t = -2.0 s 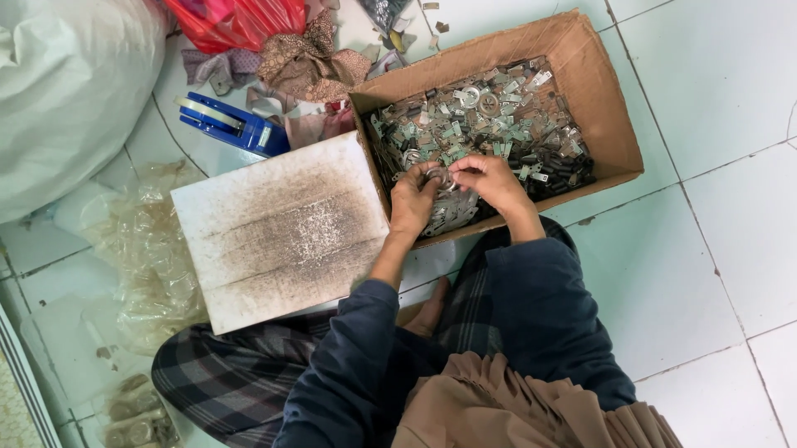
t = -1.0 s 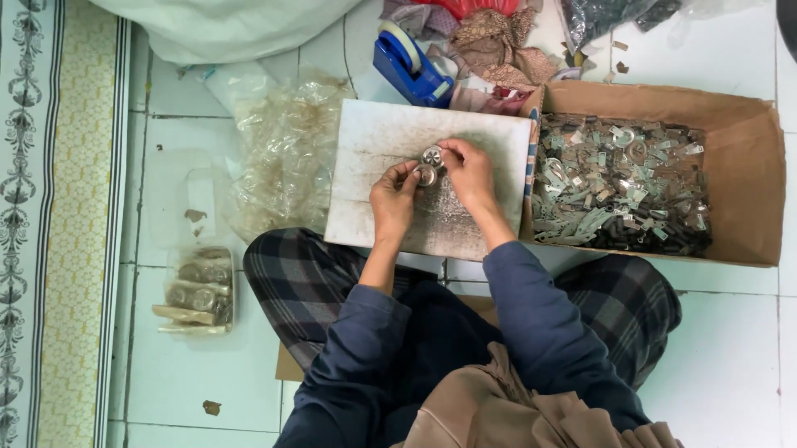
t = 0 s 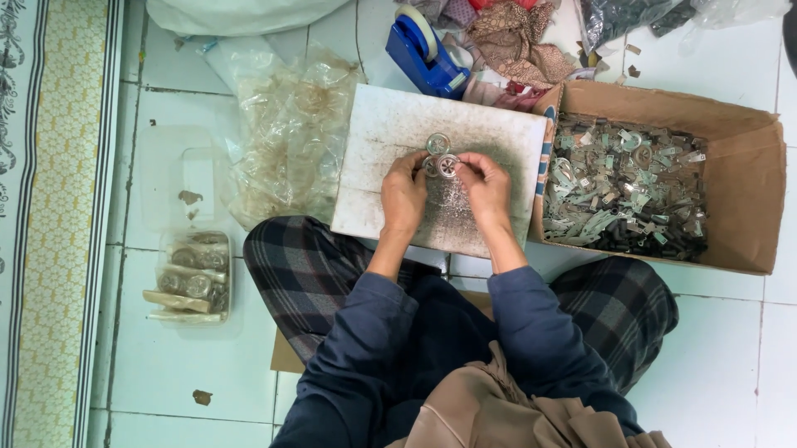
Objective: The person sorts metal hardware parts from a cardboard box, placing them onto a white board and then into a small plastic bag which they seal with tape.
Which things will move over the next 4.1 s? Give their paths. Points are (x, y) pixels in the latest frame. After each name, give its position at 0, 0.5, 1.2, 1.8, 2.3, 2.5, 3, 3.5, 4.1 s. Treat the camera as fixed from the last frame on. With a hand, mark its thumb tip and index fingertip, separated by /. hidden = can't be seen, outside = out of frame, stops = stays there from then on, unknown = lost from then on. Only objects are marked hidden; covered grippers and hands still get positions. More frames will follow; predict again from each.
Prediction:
round tarnished metal disc: (448, 165) (443, 189) (433, 195) stops
round shiny metal disc: hidden hidden hidden hidden hidden hidden hidden (596, 184) (530, 200)
round rusty brown metal disc: hidden hidden hidden hidden hidden hidden (604, 180) (613, 185) (565, 193)
left hand: (423, 172)/(426, 153) (424, 173)/(428, 156) (547, 181)/(564, 168) (545, 192)/(552, 183) (549, 190)/(560, 184) (553, 199)/(561, 195) (599, 185)/(597, 180) (597, 184)/(594, 181) (524, 199)/(522, 195)
right hand: (457, 169)/(456, 160) (437, 191)/(438, 179) (555, 185)/(557, 175) (604, 194)/(603, 187) (590, 197)/(585, 190) (590, 196)/(586, 190) (603, 186)/(597, 185) (603, 188)/(608, 181) (564, 196)/(566, 187)

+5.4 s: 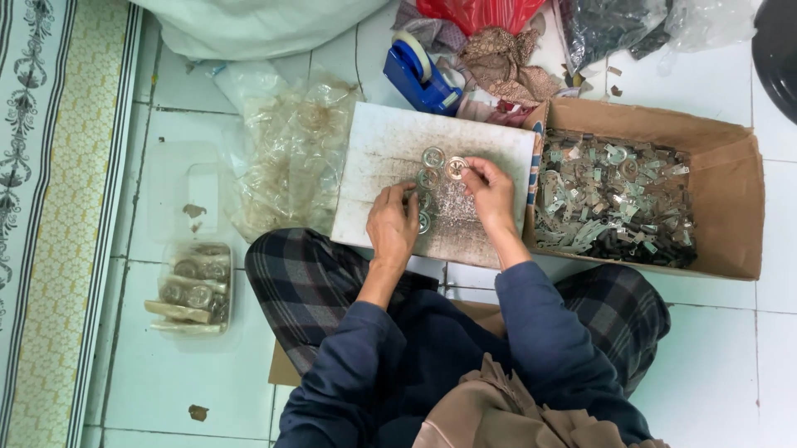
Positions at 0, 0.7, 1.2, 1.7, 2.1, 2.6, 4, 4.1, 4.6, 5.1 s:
round rusty brown metal disc: (457, 167) (439, 139) (441, 130) stops
round greenish metal disc: hidden hidden hidden hidden hidden hidden (572, 194) (580, 192) (474, 149) (456, 125)
round silver metal disc: hidden hidden hidden hidden hidden (597, 177) (592, 204) (599, 204) (504, 166) (461, 144)
left hand: (415, 197)/(410, 189) (427, 162)/(429, 150) (588, 180)/(598, 176) (581, 207)/(588, 205) (576, 195)/(585, 193) (583, 182)/(580, 163) (577, 196)/(588, 184) (581, 196)/(592, 186) (469, 151)/(472, 136) (447, 125)/(456, 105)
right hand: (463, 172)/(462, 162) (445, 140)/(452, 128) (628, 169)/(631, 160) (619, 163)/(621, 152) (594, 171)/(603, 164) (589, 186)/(592, 182) (572, 205)/(577, 199) (576, 204)/(581, 198) (509, 170)/(510, 165) (464, 152)/(465, 149)

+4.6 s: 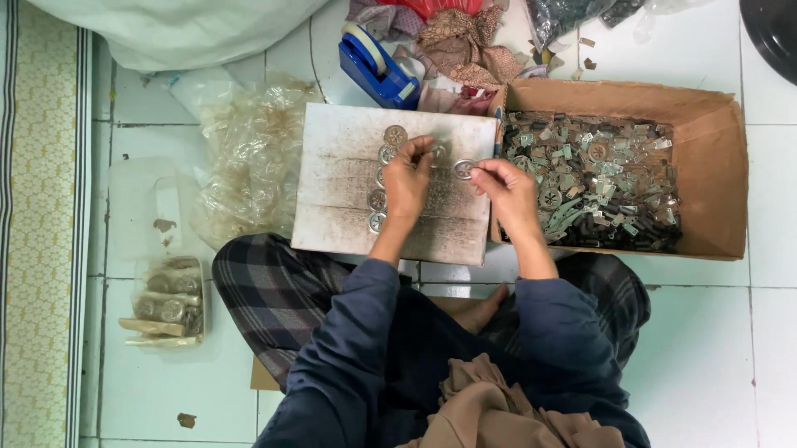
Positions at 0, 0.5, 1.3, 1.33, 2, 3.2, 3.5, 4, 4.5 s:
round greenish metal disc: (438, 152) (424, 127) (436, 132) stops
round silver metal disc: (464, 169) (425, 148) stops
round silver metal disc: hidden hidden hidden hidden hidden (519, 158) (425, 175) (426, 176) hidden
round silver metal disc: hidden hidden hidden hidden hidden (474, 191) (414, 198) (417, 197) hidden
left hand: (432, 155)/(434, 139) (413, 127)/(419, 106) (477, 154)/(491, 145) (490, 158)/(505, 149) (544, 196)/(551, 181) (475, 195)/(474, 189) (418, 206)/(412, 201) (418, 201)/(410, 196) (471, 187)/(475, 180)
right hand: (475, 171)/(476, 166) (431, 155)/(433, 151) (504, 148)/(510, 141) (518, 152)/(524, 145) (566, 180)/(560, 176) (526, 162)/(531, 150) (431, 175)/(431, 164) (439, 170)/(440, 158) (581, 174)/(583, 164)

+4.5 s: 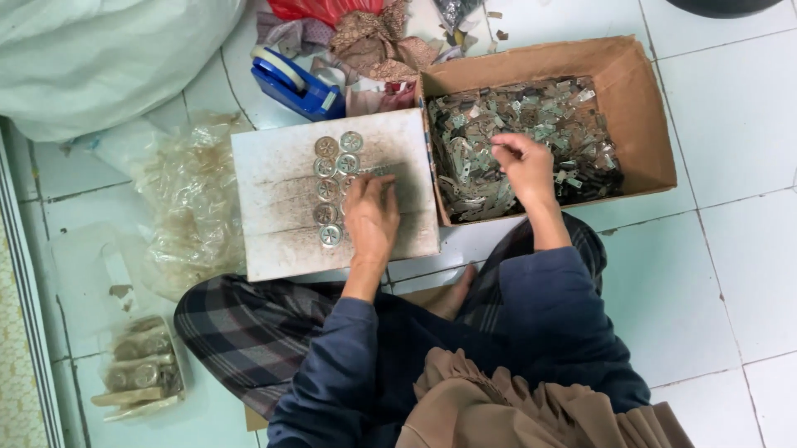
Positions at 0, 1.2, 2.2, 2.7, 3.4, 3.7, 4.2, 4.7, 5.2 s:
round dull metal disc: hidden hidden (502, 164) (475, 179) (334, 252) (331, 252) (321, 262) (326, 270) (326, 270)
round shiny metal disc: hidden hidden (510, 166) (512, 152) (353, 219) (345, 223) (347, 232) (329, 246) (329, 246)
left hand: (391, 188)/(393, 180) (464, 197)/(466, 196) (484, 175)/(487, 167) (468, 186)/(469, 179) (348, 249)/(347, 243) (348, 246)/(346, 241) (340, 250)/(336, 240) (222, 266)/(221, 254) (242, 242)/(227, 234)
right hand: (491, 149)/(490, 140) (459, 163)/(461, 149) (502, 181)/(503, 173) (517, 153)/(519, 147) (372, 214)/(369, 200) (368, 219)/(362, 205) (372, 222)/(368, 209) (275, 235)/(263, 230) (260, 241)/(255, 236)

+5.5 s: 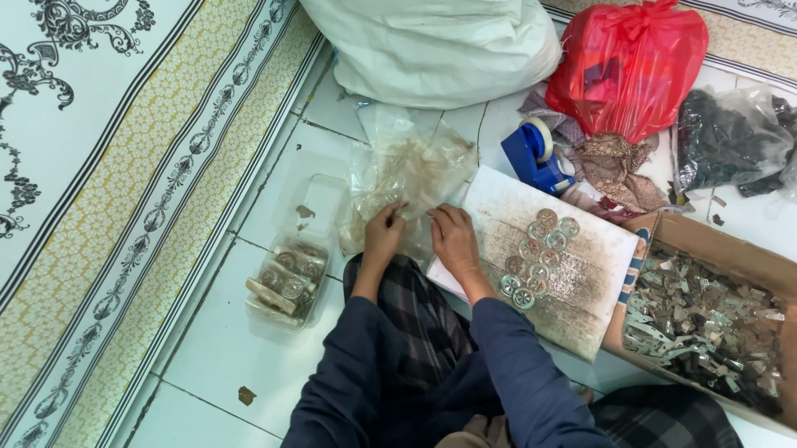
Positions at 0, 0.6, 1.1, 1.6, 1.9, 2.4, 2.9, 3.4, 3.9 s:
round dull metal disc: (523, 299) (523, 299) (519, 292) (515, 287) (513, 284) (536, 295) (576, 285) hidden hidden
round shiny metal disc: (536, 285) (536, 285) (536, 285) (536, 285) (536, 285) (536, 285) (536, 285) (522, 276) (573, 244)
small clear plastic bag: (417, 199) (437, 232) (467, 249) (462, 263) (459, 269) (496, 273) (513, 262) (524, 229) (546, 241)
left hand: (401, 221)/(401, 206) (405, 220)/(404, 193) (447, 250)/(416, 212) (467, 303)/(470, 296) (448, 288)/(459, 275) (481, 270)/(492, 256) (498, 252)/(510, 233) (508, 225)/(520, 207) (530, 238)/(551, 213)
right hand: (430, 222)/(426, 215) (466, 282)/(464, 249) (492, 286)/(490, 287) (483, 303)/(494, 310) (495, 287)/(513, 279) (525, 299)/(536, 293) (541, 262)/(540, 252) (515, 287)/(536, 277) (595, 250)/(595, 242)

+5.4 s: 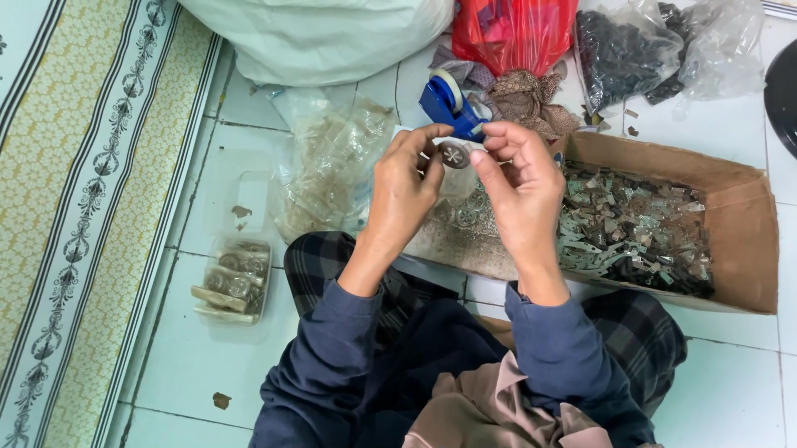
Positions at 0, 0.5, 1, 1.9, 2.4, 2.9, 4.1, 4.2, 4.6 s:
round silver metal disc: (470, 196) (470, 196) (470, 196) (470, 196) hidden hidden (470, 165) hidden hidden
round silver metal disc: (464, 213) (464, 213) (464, 213) (464, 213) (474, 211) (445, 173) hidden hidden hidden
small clear plastic bag: (453, 174) (437, 175) (437, 175) (448, 166) (454, 171) (446, 186) (454, 182) (456, 182) (444, 181)
left hand: (435, 153)/(449, 128) (413, 149)/(427, 125) (417, 153)/(430, 129) (422, 147)/(437, 116) (426, 148)/(441, 118) (426, 158)/(439, 133) (434, 150)/(447, 125) (435, 150)/(449, 124) (430, 144)/(444, 121)
right hand: (477, 155)/(489, 128) (442, 212)/(447, 194) (438, 224)/(450, 207) (493, 178)/(496, 170) (468, 217)/(479, 211) (480, 160)/(484, 142) (488, 153)/(493, 140) (494, 142)/(500, 132) (480, 183)/(478, 169)

